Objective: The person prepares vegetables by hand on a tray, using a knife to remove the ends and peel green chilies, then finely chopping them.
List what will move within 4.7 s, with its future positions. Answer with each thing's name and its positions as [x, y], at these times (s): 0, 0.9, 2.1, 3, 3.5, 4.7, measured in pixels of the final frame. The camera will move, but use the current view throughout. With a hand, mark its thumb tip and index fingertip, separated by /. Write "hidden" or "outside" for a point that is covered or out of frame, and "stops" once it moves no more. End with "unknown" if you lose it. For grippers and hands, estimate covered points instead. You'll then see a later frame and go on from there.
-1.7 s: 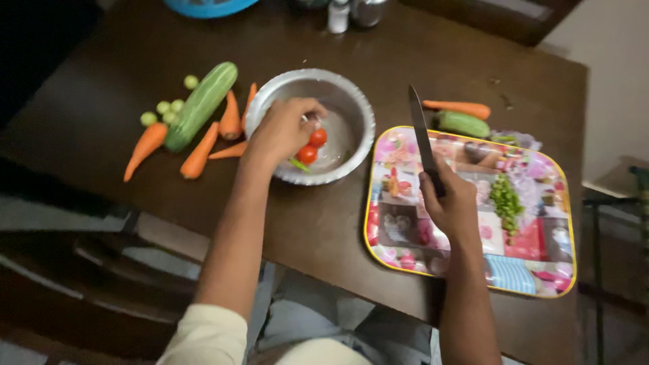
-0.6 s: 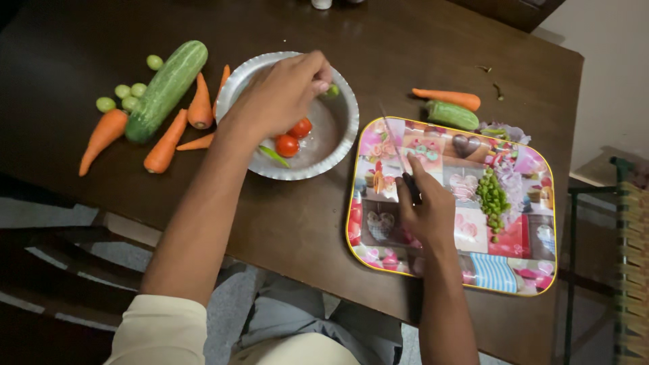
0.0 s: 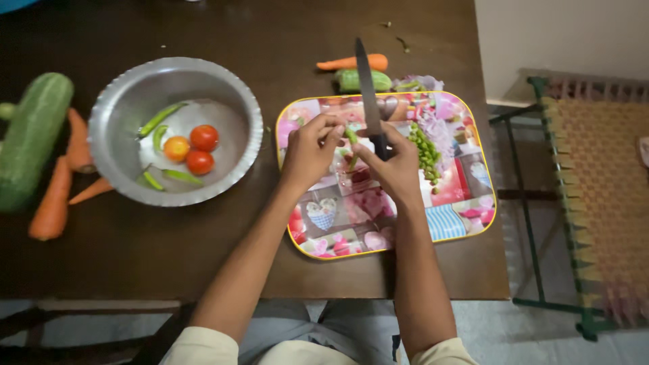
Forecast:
black-handled kitchen knife: [370, 106] [358, 109] [355, 128] [355, 131] [386, 116] [321, 134]
green chili peppers: [351, 140] [343, 131] [342, 124] [342, 123] [345, 138] [302, 113]
left hand: [342, 129]/[342, 124] [339, 121]/[337, 118] [337, 119]/[350, 124] [341, 127]/[345, 130] [356, 137]/[354, 126] [290, 101]/[310, 108]
right hand: [354, 145]/[363, 131] [356, 135]/[352, 127] [354, 142]/[357, 107] [352, 141]/[357, 108] [369, 128]/[370, 119] [313, 153]/[333, 148]

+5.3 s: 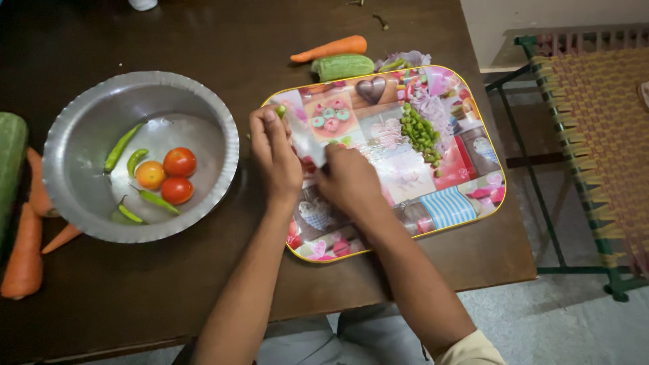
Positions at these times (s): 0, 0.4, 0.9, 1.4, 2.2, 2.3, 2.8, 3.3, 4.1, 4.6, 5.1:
black-handled kitchen knife: [314, 152] [452, 94] [424, 85] [418, 69] [374, 160] [371, 159] [359, 164] [357, 161] [367, 180] [365, 181] [365, 172]
green chili peppers: [280, 113] [347, 148] [350, 155] [348, 154] stops
left hand: [269, 115]/[285, 118] [346, 153]/[344, 139] [341, 159]/[350, 151] [337, 156]/[347, 150] [343, 157]/[340, 146] stops
right hand: [318, 168]/[330, 163] [429, 113]/[444, 115] [418, 113]/[434, 100] [410, 96]/[428, 91] [379, 194]/[383, 157] [377, 193]/[382, 155] [370, 209]/[365, 165] [372, 220]/[370, 163] [372, 224]/[386, 184] [374, 230]/[374, 197] [372, 212]/[379, 188]

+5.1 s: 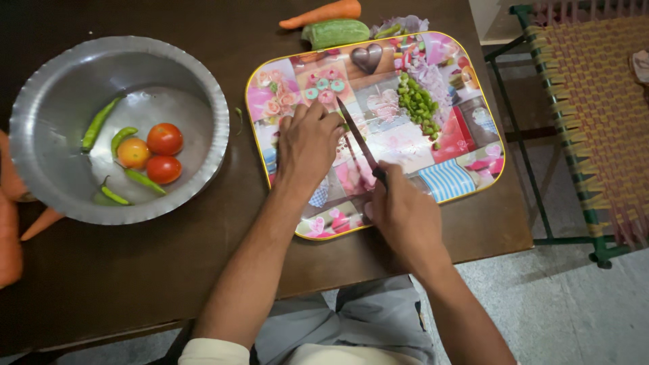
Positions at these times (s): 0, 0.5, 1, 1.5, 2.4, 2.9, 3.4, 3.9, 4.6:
black-handled kitchen knife: [365, 149] [365, 139] [366, 137] [365, 138] [362, 146] [357, 156] [370, 169] [365, 150] [360, 149]
green chili peppers: [343, 128] [340, 120] [337, 106] [338, 108] [339, 112] stops
left hand: [342, 132]/[340, 125] [335, 126]/[337, 121] [333, 110]/[335, 101] [332, 111]/[336, 105] [332, 112]/[335, 105] [328, 113]/[336, 106] [335, 115]/[338, 108] stops
right hand: [373, 190]/[379, 166] [377, 176]/[387, 168] [381, 176]/[386, 164] [381, 171]/[386, 181] [375, 191]/[376, 169] [364, 211]/[370, 183] [378, 213]/[382, 201] [372, 186]/[380, 174] [370, 187]/[373, 175]

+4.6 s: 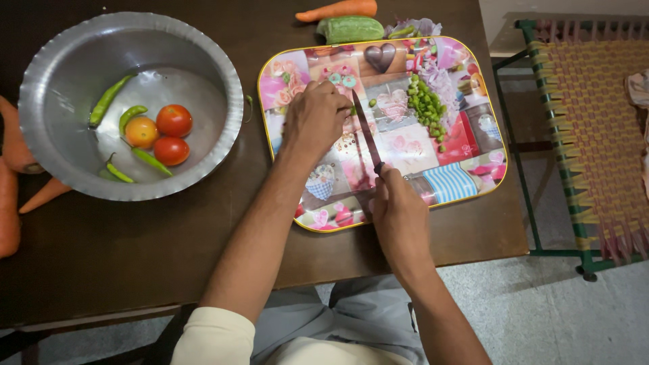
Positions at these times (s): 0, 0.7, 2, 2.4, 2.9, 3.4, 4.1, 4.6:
black-handled kitchen knife: [371, 145] [373, 153] [385, 122] [374, 121] [374, 138] [371, 119] [358, 120] [365, 148]
green chili peppers: [351, 111] [352, 109] [348, 103] [346, 103] [343, 99] [348, 103] [346, 112] [348, 111]
left hand: [348, 112]/[350, 106] [349, 111]/[349, 106] [344, 107]/[343, 104] [346, 106]/[342, 101] [341, 99]/[338, 97] [345, 107]/[342, 101] stops
right hand: [378, 183]/[383, 171] [374, 193]/[380, 180] [397, 135]/[393, 115] [387, 141]/[373, 112] [393, 173]/[378, 130] [380, 150]/[372, 109] [367, 162]/[363, 116] [382, 197]/[372, 142]

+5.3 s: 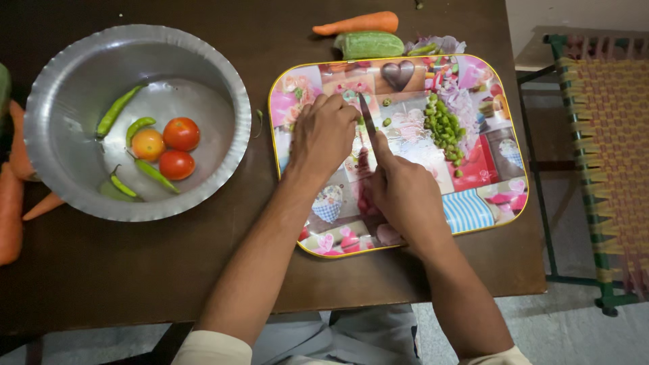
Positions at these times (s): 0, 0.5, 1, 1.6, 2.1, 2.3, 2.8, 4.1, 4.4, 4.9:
black-handled kitchen knife: [375, 140] [371, 141] [370, 134] [378, 155] [394, 151] [375, 145] [371, 143] [371, 153] [374, 151] [403, 139]
right hand: [380, 172]/[378, 132] [372, 175]/[376, 132] [376, 169]/[374, 127] [378, 191]/[389, 147] [397, 179]/[398, 139] [381, 174]/[380, 137] [372, 176]/[377, 135] [379, 192]/[383, 147] [373, 189]/[383, 149] [404, 175]/[415, 129]

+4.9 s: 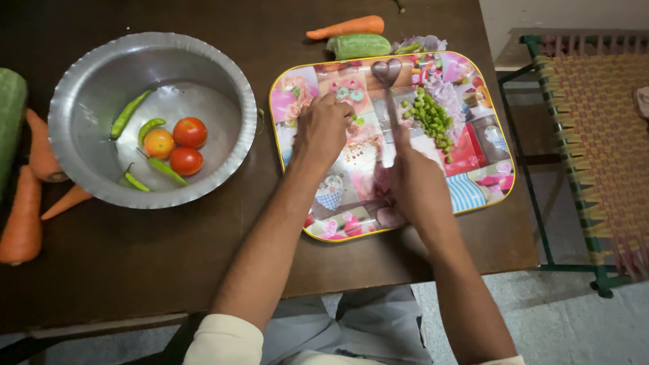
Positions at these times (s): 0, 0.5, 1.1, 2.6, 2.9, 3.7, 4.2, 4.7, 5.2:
black-handled kitchen knife: [396, 130] [363, 129] [363, 145] [383, 140] [371, 141] [368, 158] [390, 145] [365, 142] [368, 146]
right hand: [399, 163]/[405, 119] [369, 163]/[370, 126] [369, 180]/[373, 141] [390, 178]/[393, 137] [376, 172]/[377, 137] [383, 196]/[380, 146] [395, 186]/[400, 141] [374, 181]/[374, 139] [377, 188]/[377, 141]

